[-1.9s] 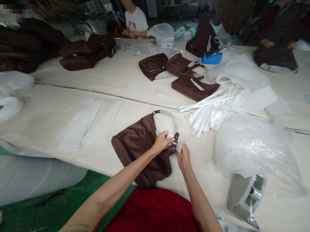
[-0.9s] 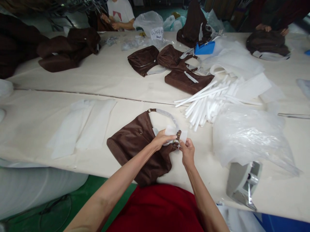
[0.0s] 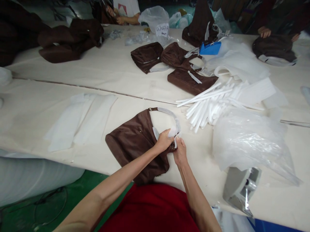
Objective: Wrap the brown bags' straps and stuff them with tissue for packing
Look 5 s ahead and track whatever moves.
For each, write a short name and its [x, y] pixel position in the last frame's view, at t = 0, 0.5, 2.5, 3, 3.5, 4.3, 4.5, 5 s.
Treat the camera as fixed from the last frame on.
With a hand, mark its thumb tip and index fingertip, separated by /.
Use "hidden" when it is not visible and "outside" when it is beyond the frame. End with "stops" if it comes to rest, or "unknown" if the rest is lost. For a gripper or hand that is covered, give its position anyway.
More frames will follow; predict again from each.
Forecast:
brown handbag: [133, 142] [134, 143] hidden hidden [136, 155] [150, 137] [151, 138] [152, 139]
small white wrapping sheet: [174, 135] [173, 135] hidden hidden [183, 152] [182, 148] stops

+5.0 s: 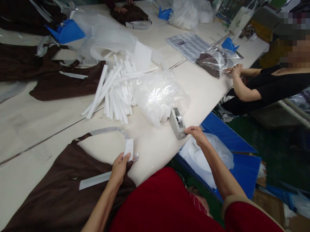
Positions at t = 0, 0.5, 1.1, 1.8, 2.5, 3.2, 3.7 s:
brown handbag: [70, 187] [71, 192] [64, 200] [65, 197] [65, 195] [91, 200] [86, 206]
small white wrapping sheet: [129, 148] [129, 148] [126, 151] [127, 153] [124, 153] [126, 143] [126, 143]
left hand: [132, 152]/[131, 155] [131, 154]/[131, 156] [129, 156]/[130, 160] [126, 157]/[129, 161] [122, 157]/[128, 154] [33, 212]/[16, 216] [51, 164]/[51, 168]
right hand: [185, 130]/[188, 133] [188, 142]/[191, 144] [126, 156]/[133, 157] [130, 158]/[134, 158] [125, 155]/[127, 153] [128, 182]/[123, 181] [124, 175]/[123, 178]

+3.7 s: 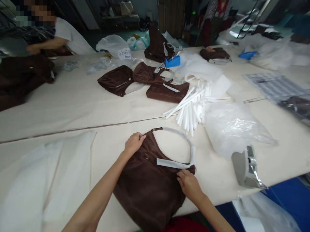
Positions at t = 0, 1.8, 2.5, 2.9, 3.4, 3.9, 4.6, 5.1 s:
brown handbag: [149, 182] hidden [148, 193] [144, 196] [149, 187] [148, 187] [148, 186] [150, 185]
small white wrapping sheet: hidden [261, 151] [164, 160] [162, 164] [157, 157] [153, 148] [157, 144] [156, 143]
right hand: [178, 178]/[175, 179] [283, 155]/[281, 158] [160, 146]/[163, 148] [166, 156]/[168, 153] [156, 149]/[157, 147] [156, 143]/[157, 140] [162, 142]/[163, 137] [163, 145]/[160, 145]

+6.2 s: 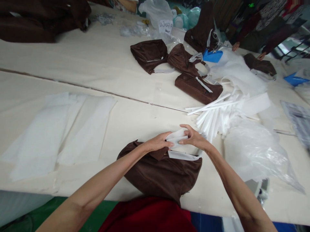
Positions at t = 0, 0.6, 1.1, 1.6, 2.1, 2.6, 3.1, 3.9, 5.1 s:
brown handbag: [161, 174] [162, 172] [161, 170] [161, 170] [154, 171] [159, 171] [177, 172] [178, 169] [169, 179]
small white wrapping sheet: [176, 137] [176, 143] [175, 144] [174, 143] [176, 143] [179, 146] [182, 144] [177, 141] [183, 153]
left hand: [175, 146]/[177, 140] [174, 144]/[174, 140] [170, 139]/[172, 143] [177, 143]/[176, 148] [178, 146]/[174, 149] [186, 154]/[180, 153] [193, 156]/[186, 152] [190, 154]/[182, 149] [189, 159]/[185, 160]
right hand: [179, 143]/[179, 131] [181, 143]/[177, 141] [180, 144]/[177, 146] [179, 139]/[176, 141] [184, 145]/[181, 150] [192, 145]/[188, 150] [269, 208]/[262, 205] [270, 224]/[268, 225] [192, 159]/[191, 163]

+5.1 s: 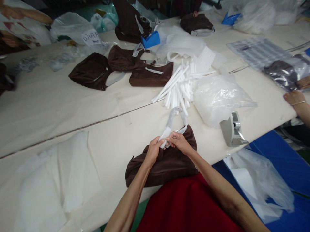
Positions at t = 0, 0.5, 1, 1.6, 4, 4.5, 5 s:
brown handbag: [164, 164] [162, 164] [160, 165] [137, 140] stops
small white wrapping sheet: [165, 137] [160, 139] [157, 138] [124, 124] stops
large translucent tissue sheet: hidden hidden hidden hidden [254, 178] [223, 159] [187, 174]
left hand: [165, 139]/[166, 141] [162, 138]/[164, 141] [159, 137]/[162, 136] [114, 129]/[114, 130] unknown
right hand: [166, 138]/[170, 141] [164, 140]/[167, 141] [157, 137]/[160, 134] [190, 140]/[194, 145] [239, 171]/[236, 169] [223, 167]/[221, 157] [208, 183]/[195, 168]

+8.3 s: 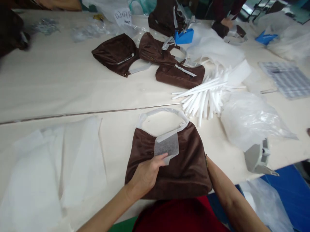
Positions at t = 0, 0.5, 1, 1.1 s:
brown handbag: [170, 164] [169, 162] [170, 154] [170, 155]
large translucent tissue sheet: [167, 147] [169, 151] [176, 143] [177, 146]
left hand: [160, 165]/[165, 163] [167, 171]/[168, 170] [183, 163]/[182, 160] [181, 168]/[181, 159]

